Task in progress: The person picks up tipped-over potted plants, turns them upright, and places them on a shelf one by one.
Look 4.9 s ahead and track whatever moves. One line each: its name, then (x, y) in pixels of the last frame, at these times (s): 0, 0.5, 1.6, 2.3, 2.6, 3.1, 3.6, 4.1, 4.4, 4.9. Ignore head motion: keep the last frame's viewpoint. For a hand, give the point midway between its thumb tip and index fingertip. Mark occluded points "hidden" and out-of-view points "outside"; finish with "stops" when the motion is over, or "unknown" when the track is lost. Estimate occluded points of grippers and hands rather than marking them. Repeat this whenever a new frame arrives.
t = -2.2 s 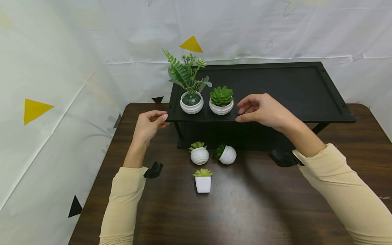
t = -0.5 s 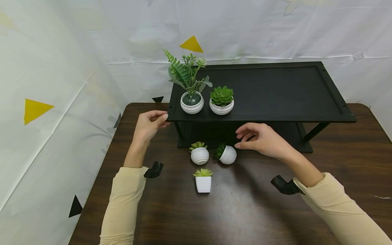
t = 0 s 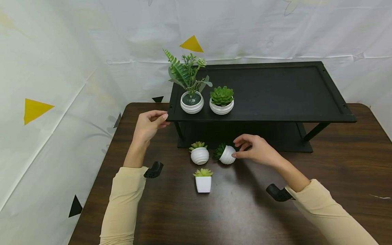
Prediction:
dark green succulent in round white pot: (226, 154) (226, 154) (226, 155) (226, 154) (227, 155) (229, 156) (232, 157) (236, 161) stops
right hand: (233, 148) (232, 150) (226, 151) (228, 152) (229, 153) (232, 155) (235, 156) stops

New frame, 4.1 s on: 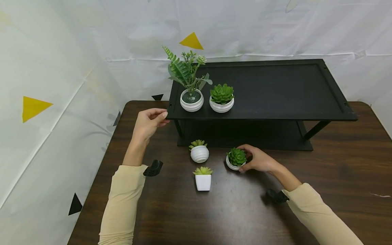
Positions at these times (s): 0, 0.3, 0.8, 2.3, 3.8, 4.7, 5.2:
dark green succulent in round white pot: (236, 159) (236, 159) (234, 159) (245, 156) (252, 128) (255, 114) (257, 106)
right hand: (237, 158) (238, 158) (236, 157) (245, 157) (252, 131) (255, 118) (256, 111)

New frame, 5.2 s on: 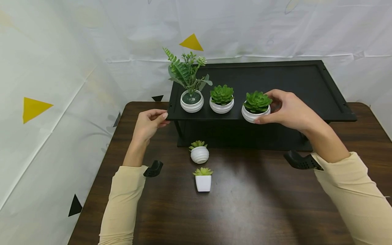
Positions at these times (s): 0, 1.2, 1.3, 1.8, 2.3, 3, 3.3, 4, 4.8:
dark green succulent in round white pot: (257, 107) (250, 99) stops
right hand: (256, 112) (250, 103) (250, 102) (249, 102) (250, 102) (259, 105) (260, 110) (261, 117) (255, 128)

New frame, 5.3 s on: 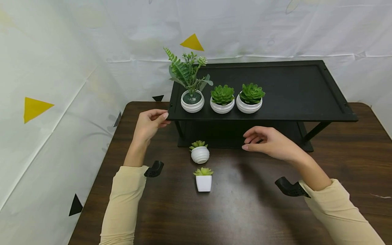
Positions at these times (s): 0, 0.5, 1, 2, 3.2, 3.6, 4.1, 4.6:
yellow-green succulent in square white pot: (203, 180) (203, 180) (203, 180) (204, 180) (210, 172) stops
right hand: (243, 142) (230, 156) (218, 170) (211, 182) (217, 167) (212, 169) stops

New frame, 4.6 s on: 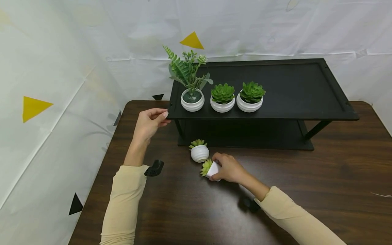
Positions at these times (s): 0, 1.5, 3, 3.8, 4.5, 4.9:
yellow-green succulent in square white pot: (211, 169) (221, 167) (230, 167) (230, 166) (238, 163) (245, 158)
right hand: (212, 168) (224, 163) (232, 166) (233, 167) (242, 165) (249, 160)

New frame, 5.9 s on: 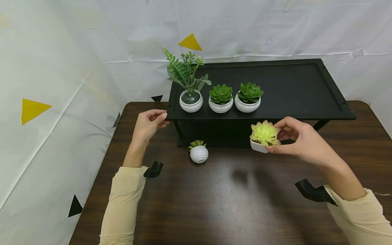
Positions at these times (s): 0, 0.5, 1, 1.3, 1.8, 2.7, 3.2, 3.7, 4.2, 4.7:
yellow-green succulent in square white pot: (264, 137) (274, 122) (282, 108) (284, 104) (279, 99) stops
right hand: (267, 139) (277, 125) (285, 111) (287, 107) (283, 101) (282, 97) (282, 96) (286, 100) (292, 105) (294, 113)

